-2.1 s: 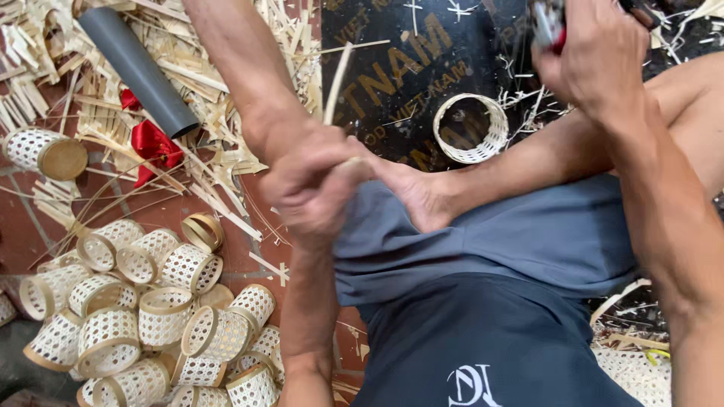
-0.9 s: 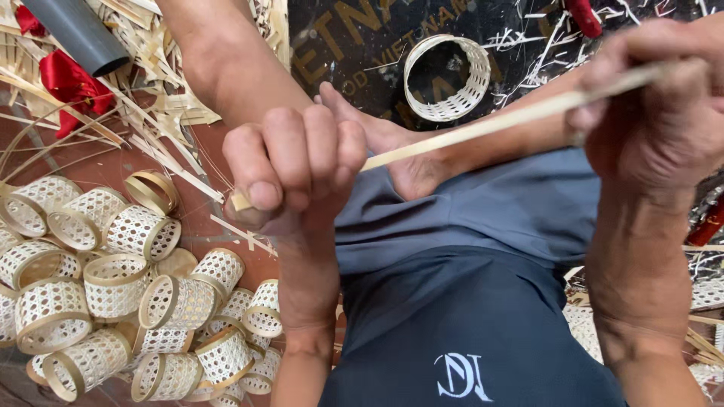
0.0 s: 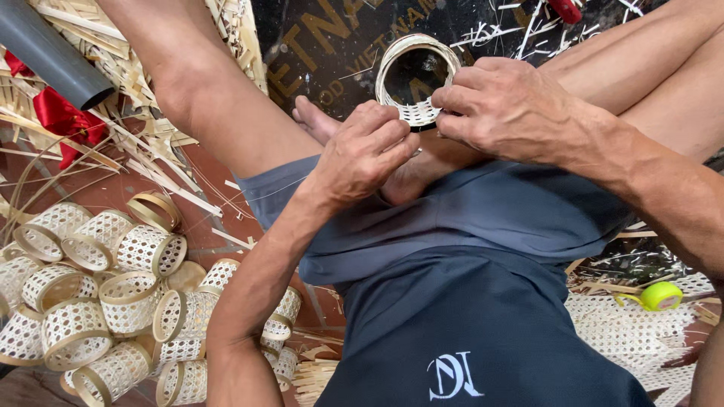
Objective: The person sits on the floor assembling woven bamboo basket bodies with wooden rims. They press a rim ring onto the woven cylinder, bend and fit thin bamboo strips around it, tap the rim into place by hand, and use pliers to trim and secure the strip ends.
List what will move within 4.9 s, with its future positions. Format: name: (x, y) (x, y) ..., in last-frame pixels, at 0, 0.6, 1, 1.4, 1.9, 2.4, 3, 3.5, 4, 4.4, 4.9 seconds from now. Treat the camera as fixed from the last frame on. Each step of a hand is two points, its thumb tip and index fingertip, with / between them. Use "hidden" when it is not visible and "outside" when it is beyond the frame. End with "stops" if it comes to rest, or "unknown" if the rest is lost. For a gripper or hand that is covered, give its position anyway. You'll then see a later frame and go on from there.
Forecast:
woven bamboo basket cylinder: (419, 83) (425, 79) (428, 70) (432, 68) (430, 63) (421, 66) (397, 63) (382, 63) (381, 43) (385, 46) (395, 53)
thin bamboo strip: (416, 43) (423, 39) (427, 41) (432, 32) (428, 33) (419, 33) (395, 30) hidden hidden hidden hidden
left hand: (403, 167)/(413, 139) (414, 161)/(424, 136) (435, 119)/(440, 103) (437, 128)/(442, 111) (423, 104)/(415, 102) (405, 114)/(403, 110) (393, 122)/(394, 109) (383, 128)/(382, 113) (379, 125)/(380, 100) (379, 128)/(383, 103) (377, 138)/(382, 114)
right hand: (462, 133)/(453, 119) (466, 126)/(458, 112) (470, 128)/(460, 114) (475, 127)/(461, 110) (477, 132)/(465, 117) (472, 124)/(455, 109) (423, 117)/(415, 98) (423, 102)/(415, 105) (429, 94)/(423, 93) (431, 97)/(433, 97) (454, 81)/(450, 68)

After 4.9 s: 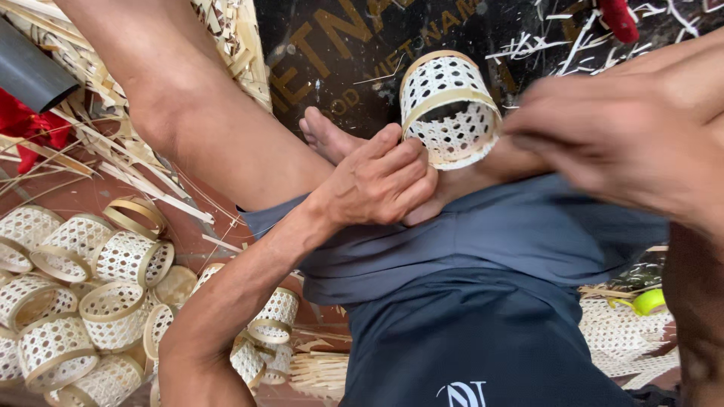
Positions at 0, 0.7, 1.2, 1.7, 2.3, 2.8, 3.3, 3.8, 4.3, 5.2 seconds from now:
woven bamboo basket cylinder: (449, 110) (447, 211) (457, 250) (460, 286) (424, 281) (427, 285) (420, 291) (431, 300) (457, 331) (436, 307)
thin bamboo strip: hidden (447, 167) hidden hidden hidden hidden hidden hidden hidden (430, 270)
left hand: (414, 190)/(422, 166) (422, 264)/(428, 254) (419, 334)/(442, 311) (416, 388)/(430, 363) (418, 350)/(431, 335) (404, 355)/(407, 344) (402, 358)/(409, 349) (413, 379)/(425, 357) (400, 393)/(387, 374) (415, 360)/(415, 358)
right hand: (516, 150)/(512, 135) (508, 261)/(495, 246) (518, 308)/(492, 298) (512, 360)/(485, 339) (469, 337)/(466, 327) (486, 333)/(474, 320) (472, 338)/(461, 327) (477, 356)/(455, 339) outside/(486, 387) (547, 300)/(526, 283)

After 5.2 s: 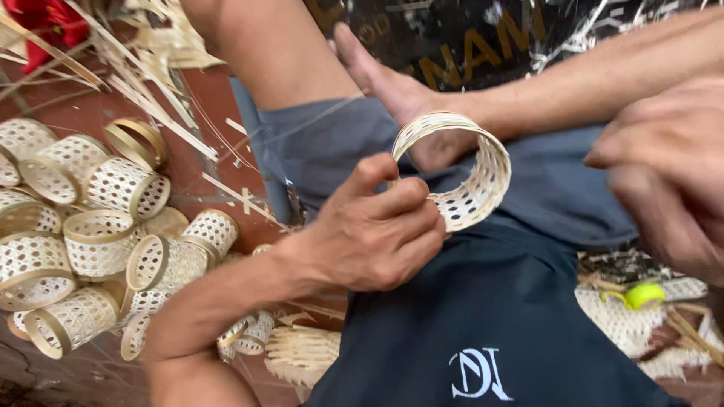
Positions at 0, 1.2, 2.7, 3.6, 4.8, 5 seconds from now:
woven bamboo basket cylinder: (452, 171) (423, 247) (481, 131) (494, 42) (500, 136) (497, 130)
left hand: (423, 233)/(424, 225) (404, 212)/(412, 192) (445, 114)/(467, 71) (468, 39)/(460, 11) (494, 183)/(490, 163) (491, 166)/(482, 150)
right hand: (569, 168)/(549, 150) (432, 214)/(432, 195) (501, 101)/(514, 92) (506, 13)/outside (522, 176)/(532, 163) (521, 166)/(537, 147)

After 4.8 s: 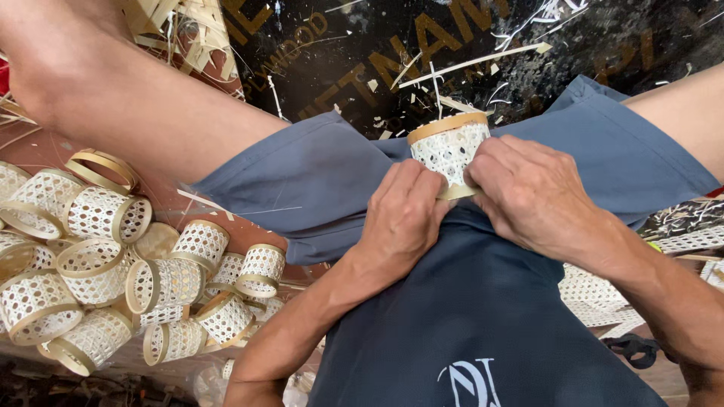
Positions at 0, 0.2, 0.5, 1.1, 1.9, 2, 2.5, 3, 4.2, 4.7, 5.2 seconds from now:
woven bamboo basket cylinder: (450, 154) (447, 146) (451, 111) (444, 104) (443, 110) (447, 128) (431, 151) (433, 209) outside outside outside
thin bamboo strip: hidden hidden (456, 94) (448, 88) (450, 105) (451, 112) (432, 108) hidden hidden hidden hidden
left hand: (448, 203)/(439, 187) (444, 185)/(431, 173) (422, 145)/(410, 121) (419, 149)/(402, 117) (434, 121)/(421, 87) (441, 104)/(437, 82) (410, 112)/(406, 105) (411, 207)/(410, 194) outside (347, 32)/outside (339, 44)/(325, 7)
right hand: (477, 192)/(483, 181) (476, 180)/(489, 162) (485, 135)/(503, 118) (469, 139)/(495, 111) (478, 111)/(487, 102) (469, 108)/(479, 102) (458, 107)/(458, 104) (457, 231)/(460, 196) unknown

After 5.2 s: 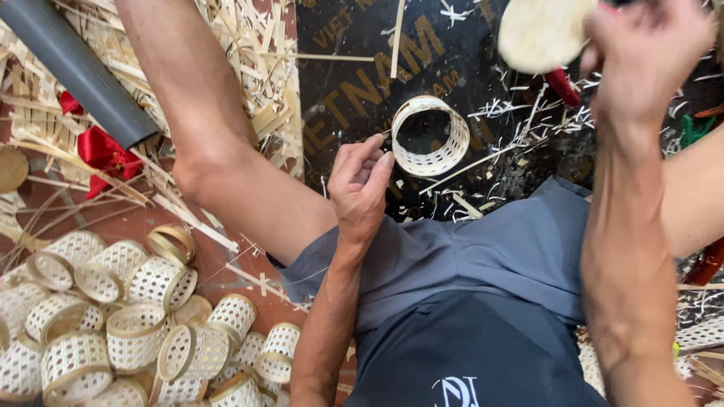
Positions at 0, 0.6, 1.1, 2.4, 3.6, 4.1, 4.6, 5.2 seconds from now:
woven bamboo basket cylinder: (430, 136) (430, 136) (430, 136) (430, 126) (429, 120) stops
round woven bamboo disc: (545, 31) (431, 140) (432, 137) (430, 133) (430, 126) (428, 126) stops
left hand: (389, 158)/(381, 137) (400, 150)/(398, 140) (406, 149)/(394, 133) (427, 156)/(389, 110) (425, 156)/(388, 107) (430, 151)/(390, 111) (413, 97)/(399, 68) (413, 92)/(403, 69)
right hand: outside (467, 130)/(469, 132) (466, 126)/(473, 115) (445, 110)/(448, 87) (430, 145)/(446, 79) (426, 126)/(440, 72) (414, 86)/(415, 53) (404, 79)/(402, 55)

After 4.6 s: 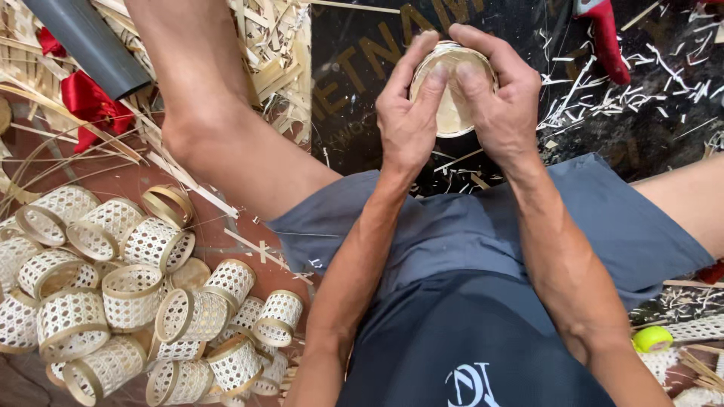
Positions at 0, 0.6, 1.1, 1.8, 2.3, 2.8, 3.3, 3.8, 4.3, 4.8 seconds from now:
woven bamboo basket cylinder: (452, 87) (452, 93) (451, 95) (458, 100) (459, 114) (439, 130) (446, 147) (478, 103) (462, 89) (462, 91)
round woven bamboo disc: (452, 94) (452, 98) (450, 99) (458, 103) (459, 118) (462, 121) (460, 150) (488, 108) (463, 92) (463, 94)
left hand: (442, 64)/(428, 28) (443, 60)/(433, 30) (443, 57)/(438, 30) (442, 68)/(438, 39) (441, 88)/(449, 55) (397, 128)/(423, 101) (393, 136)/(433, 108) (404, 81)/(395, 48) (408, 80)/(391, 15) (420, 74)/outside
right hand: (449, 53)/(453, 12) (439, 43)/(439, 13) (435, 42)/(437, 17) (454, 49)/(444, 30) (448, 67)/(441, 51) (471, 87)/(449, 61) (489, 114)/(462, 93) (533, 65)/(530, 24) (506, 62)/outside (559, 39)/outside

